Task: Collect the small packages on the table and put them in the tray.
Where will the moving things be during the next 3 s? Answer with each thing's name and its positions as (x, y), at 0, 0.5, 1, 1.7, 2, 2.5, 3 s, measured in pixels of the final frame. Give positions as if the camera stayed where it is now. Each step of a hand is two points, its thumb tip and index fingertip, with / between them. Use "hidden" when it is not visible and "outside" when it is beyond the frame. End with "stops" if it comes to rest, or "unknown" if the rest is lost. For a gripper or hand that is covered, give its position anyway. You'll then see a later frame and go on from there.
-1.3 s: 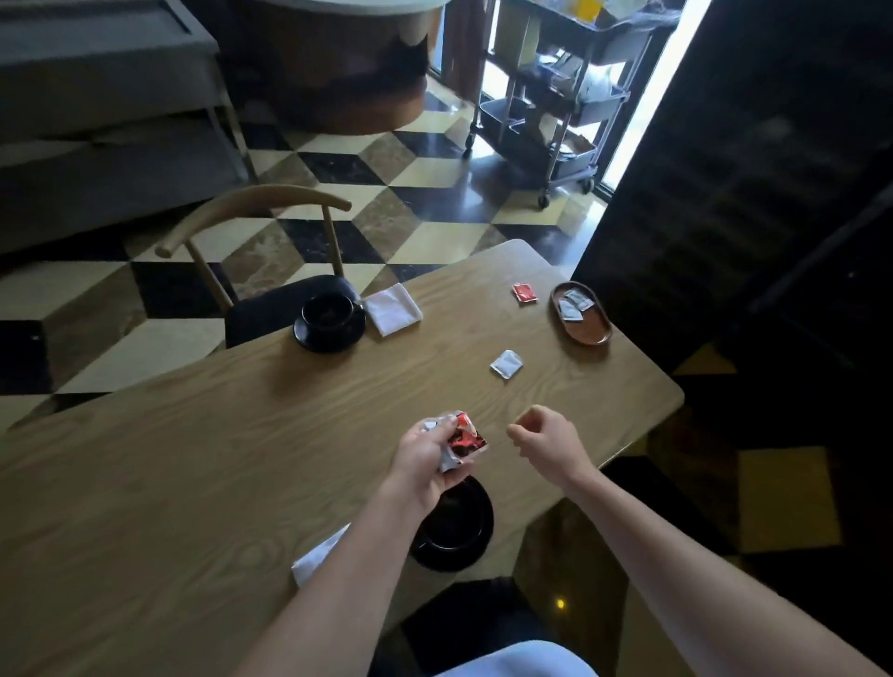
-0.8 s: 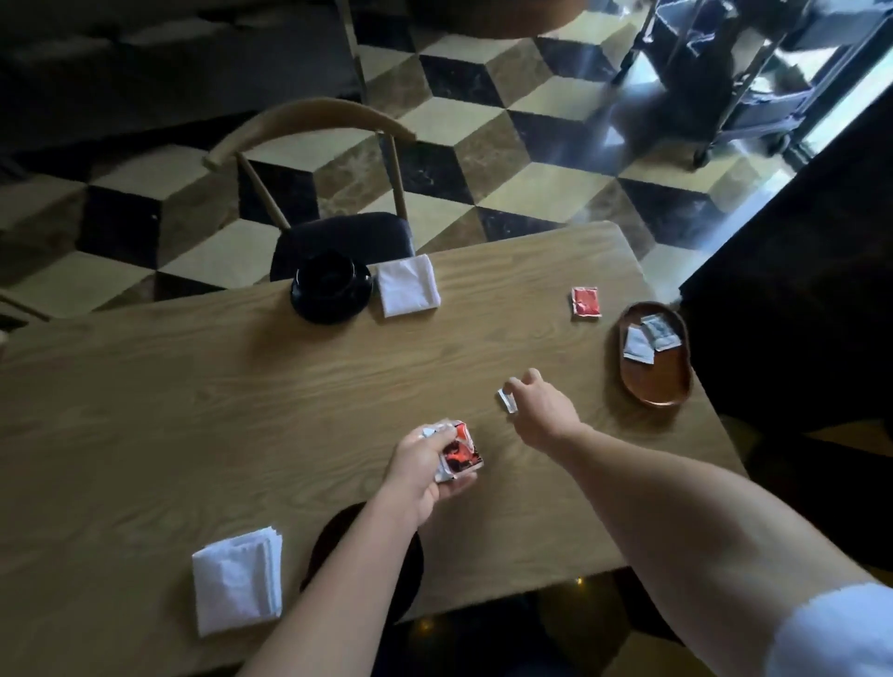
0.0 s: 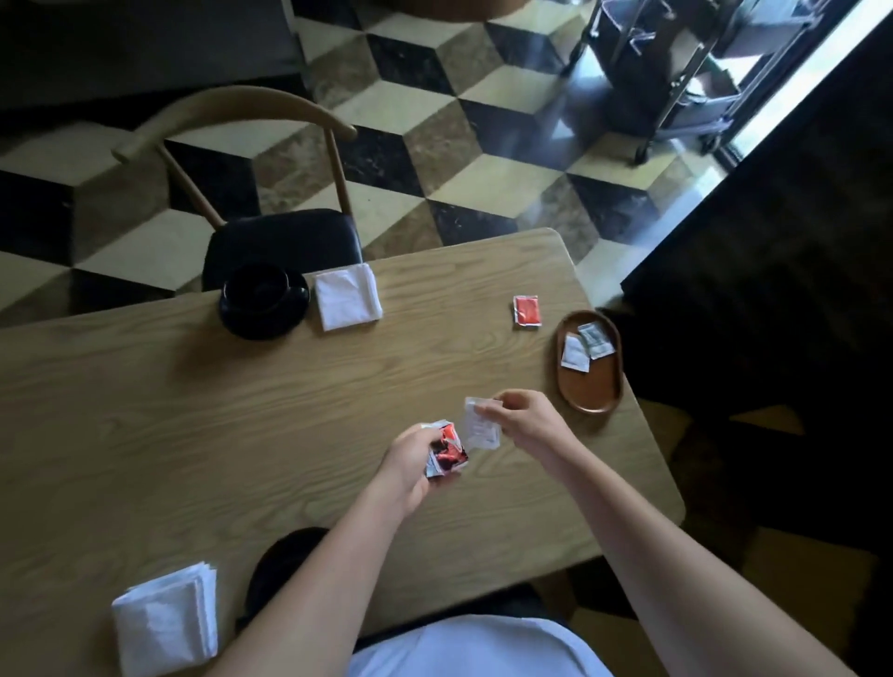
bunch of small packets: (444, 449) (466, 382) (477, 367) (570, 357) (579, 363) stops
white packet: (481, 423) (499, 376) (512, 360) (601, 363) stops
red packet: (526, 311) (526, 311) (526, 309) (604, 343) (595, 338) (587, 347) (587, 347)
left hand: (445, 437)/(453, 429) (496, 389)/(488, 362) (507, 371)/(494, 353) (597, 364)/(586, 354) (594, 368)/(592, 370) (564, 381)/(555, 372) (566, 392)/(556, 378)
right hand: (474, 406)/(487, 422) (499, 350)/(510, 354) (525, 310)/(543, 303) (599, 350)/(590, 347) (597, 346)/(602, 340) (610, 342)/(618, 333) (613, 347)/(610, 341)

